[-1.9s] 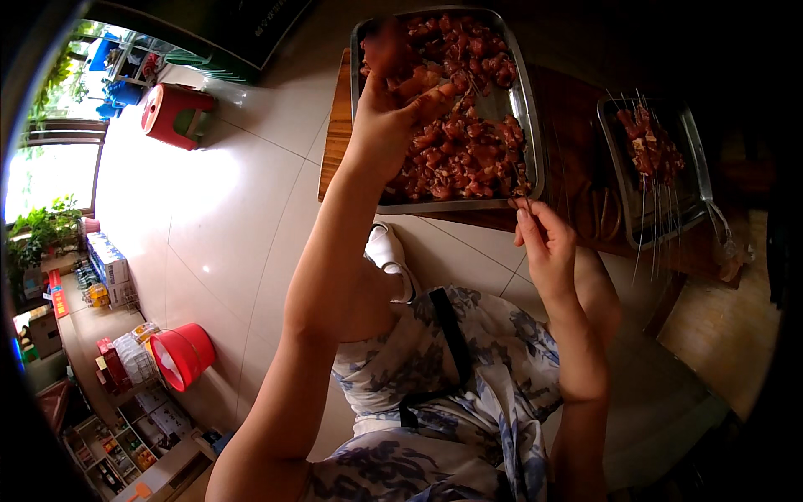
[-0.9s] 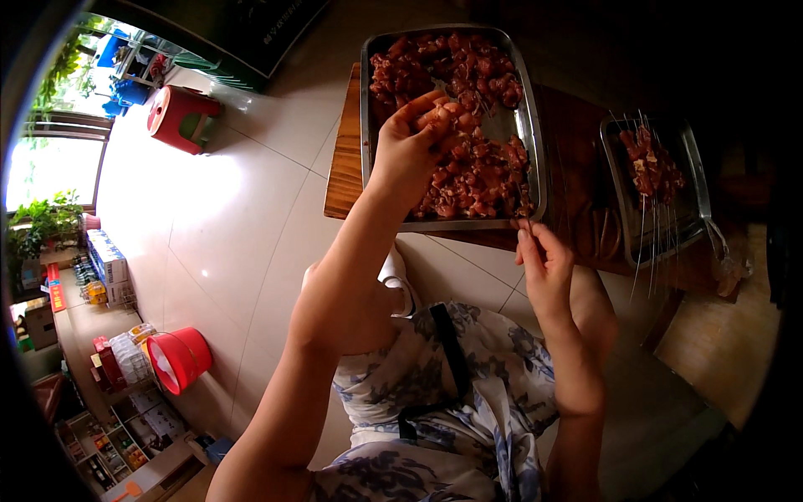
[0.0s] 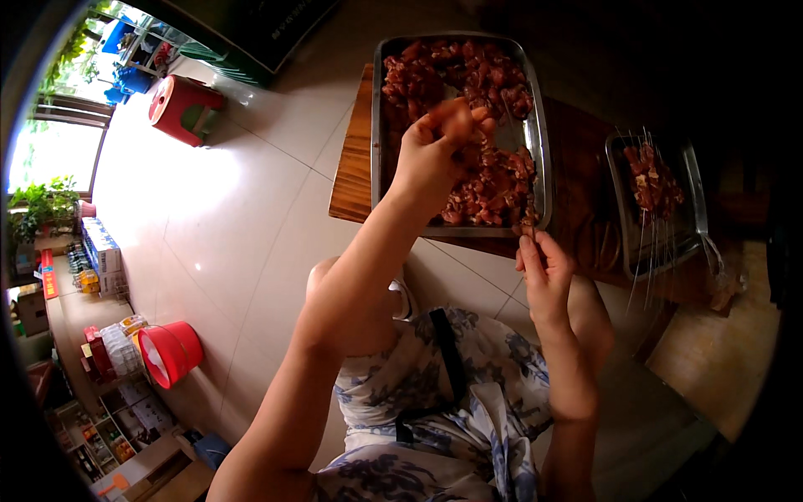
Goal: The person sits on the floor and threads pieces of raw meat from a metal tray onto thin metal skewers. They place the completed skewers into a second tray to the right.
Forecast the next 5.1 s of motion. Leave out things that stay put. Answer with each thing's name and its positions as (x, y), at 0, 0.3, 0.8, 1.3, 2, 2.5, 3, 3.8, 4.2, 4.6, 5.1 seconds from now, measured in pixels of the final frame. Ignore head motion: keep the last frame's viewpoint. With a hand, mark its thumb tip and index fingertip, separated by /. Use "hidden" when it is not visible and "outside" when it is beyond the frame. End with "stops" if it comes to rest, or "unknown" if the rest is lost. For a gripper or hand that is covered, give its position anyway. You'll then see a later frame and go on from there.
metal skewer with meat: (507, 179) (508, 180) (505, 181) (508, 183) (541, 168) (530, 169) (540, 168) (502, 182) (499, 182) (514, 179) (510, 179)
bunch of bare metal skewers: (517, 144) (518, 145) hidden hidden (569, 162) (556, 156) (568, 159) hidden hidden (531, 153) (522, 152)
pale fatty piece of raw meat: (478, 120) (476, 119) (466, 119) (478, 126) (540, 153) (529, 152) (541, 152) hidden hidden hidden hidden
red chunk of raw meat: hidden hidden hidden hidden hidden hidden (466, 121) (461, 114) (464, 113) (496, 132) (480, 113)
left hand: (466, 115)/(468, 104) (455, 105)/(467, 104) (453, 105)/(452, 91) (465, 120)/(469, 103) (420, 114)/(424, 95) (439, 134)/(449, 122) (453, 131)/(464, 117) (451, 106)/(456, 93) (453, 107)/(456, 94) (489, 125)/(494, 113) (473, 109)/(473, 98)
right hand: (525, 238)/(515, 233) (527, 241)/(517, 235) (527, 241)/(518, 232) (525, 242)/(517, 233) (553, 224)/(543, 215) (544, 222)/(535, 213) (554, 221)/(542, 212) (531, 242)/(522, 234) (527, 240)/(518, 235) (531, 237)/(524, 229) (535, 238)/(528, 232)

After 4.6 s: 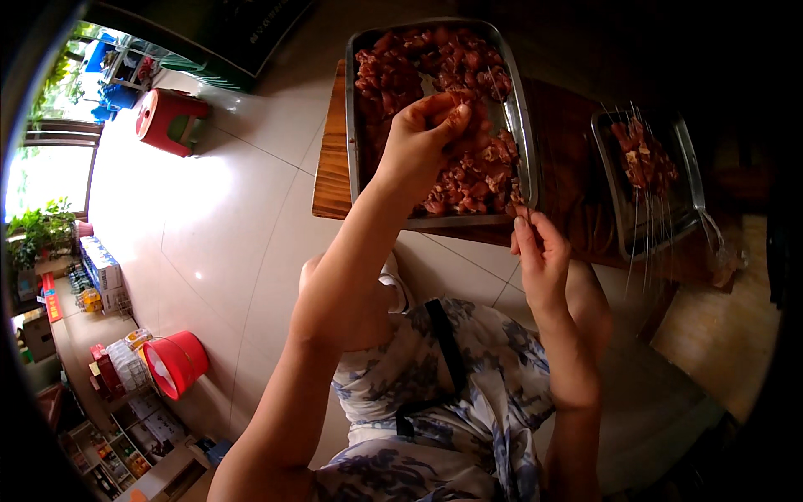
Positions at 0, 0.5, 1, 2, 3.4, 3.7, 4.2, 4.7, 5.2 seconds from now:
metal skewer with meat: (497, 164) (493, 164) (489, 166) (493, 166) (487, 168) (475, 164) (483, 196) stops
bunch of bare metal skewers: (512, 136) (501, 136) (502, 135) (503, 133) hidden (495, 122) (493, 136) stops
scissors with tan handles: (591, 212) (591, 212) (591, 212) (591, 212) (591, 212) (591, 212) (591, 212) (584, 200) (451, 181)
red chunk of raw meat: (472, 117) (455, 99) (442, 97) (460, 109) hidden hidden hidden hidden hidden
dark red strip of raw meat: hidden hidden hidden hidden (448, 129) (416, 119) (393, 118) stops
left hand: (464, 110)/(469, 98) (446, 96)/(446, 84) (432, 96)/(432, 79) (446, 104)/(456, 95) (447, 117)/(449, 106) (411, 124)/(415, 109) (392, 125)/(391, 113) (386, 126)/(383, 118) (386, 130)/(384, 113)
right hand: (517, 222)/(510, 215) (522, 224)/(514, 218) (522, 225)/(514, 217) (523, 223)/(518, 217) (521, 216)/(508, 219) (508, 190)/(502, 180) (546, 175)/(550, 151) (587, 217)/(604, 192) (445, 173)/(447, 198)

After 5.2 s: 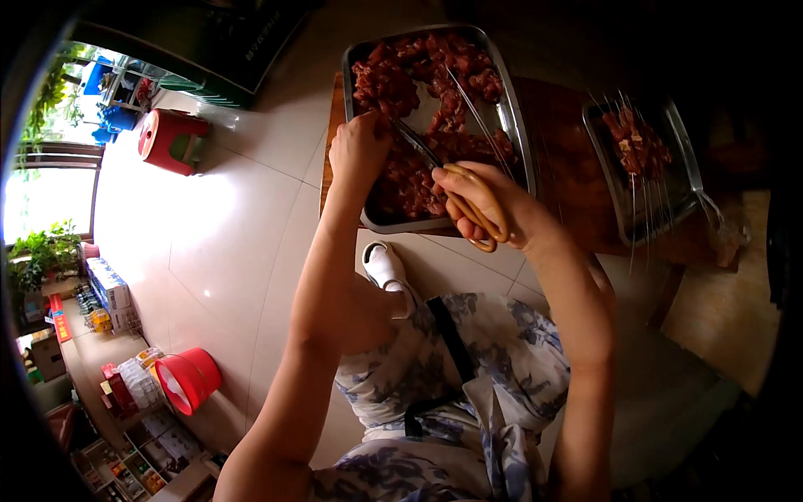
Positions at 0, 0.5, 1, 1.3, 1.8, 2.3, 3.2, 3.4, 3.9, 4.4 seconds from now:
metal skewer with meat: (482, 195) (482, 195) (482, 195) (482, 195) (482, 195) (468, 180) (476, 150) (480, 147) (515, 130) (642, 173)
scissors with tan handles: (449, 179) (440, 172) (437, 166) (448, 148) (571, 188) (572, 200) stops
dark red strip of raw meat: (386, 129) (390, 129) (399, 142) (415, 158) (394, 129) (387, 124) (444, 112) (457, 115) (493, 87) hidden
left hand: (384, 138)/(382, 122) (390, 133)/(383, 128) (394, 147)/(392, 135) (405, 172)/(406, 158) (393, 129)/(389, 124) (383, 125)/(384, 110) (440, 115)/(444, 100) (456, 125)/(461, 109) (491, 152)/(492, 127) (451, 125)/(450, 109)
right hand: (443, 173)/(447, 197) (427, 159)/(437, 188) (420, 153)/(437, 178) (437, 135)/(446, 166) (573, 193)/(582, 180) (494, 199)/(495, 194) (511, 205)/(512, 206) (507, 206)/(505, 207) (547, 193)/(547, 193) (594, 194)/(598, 186)

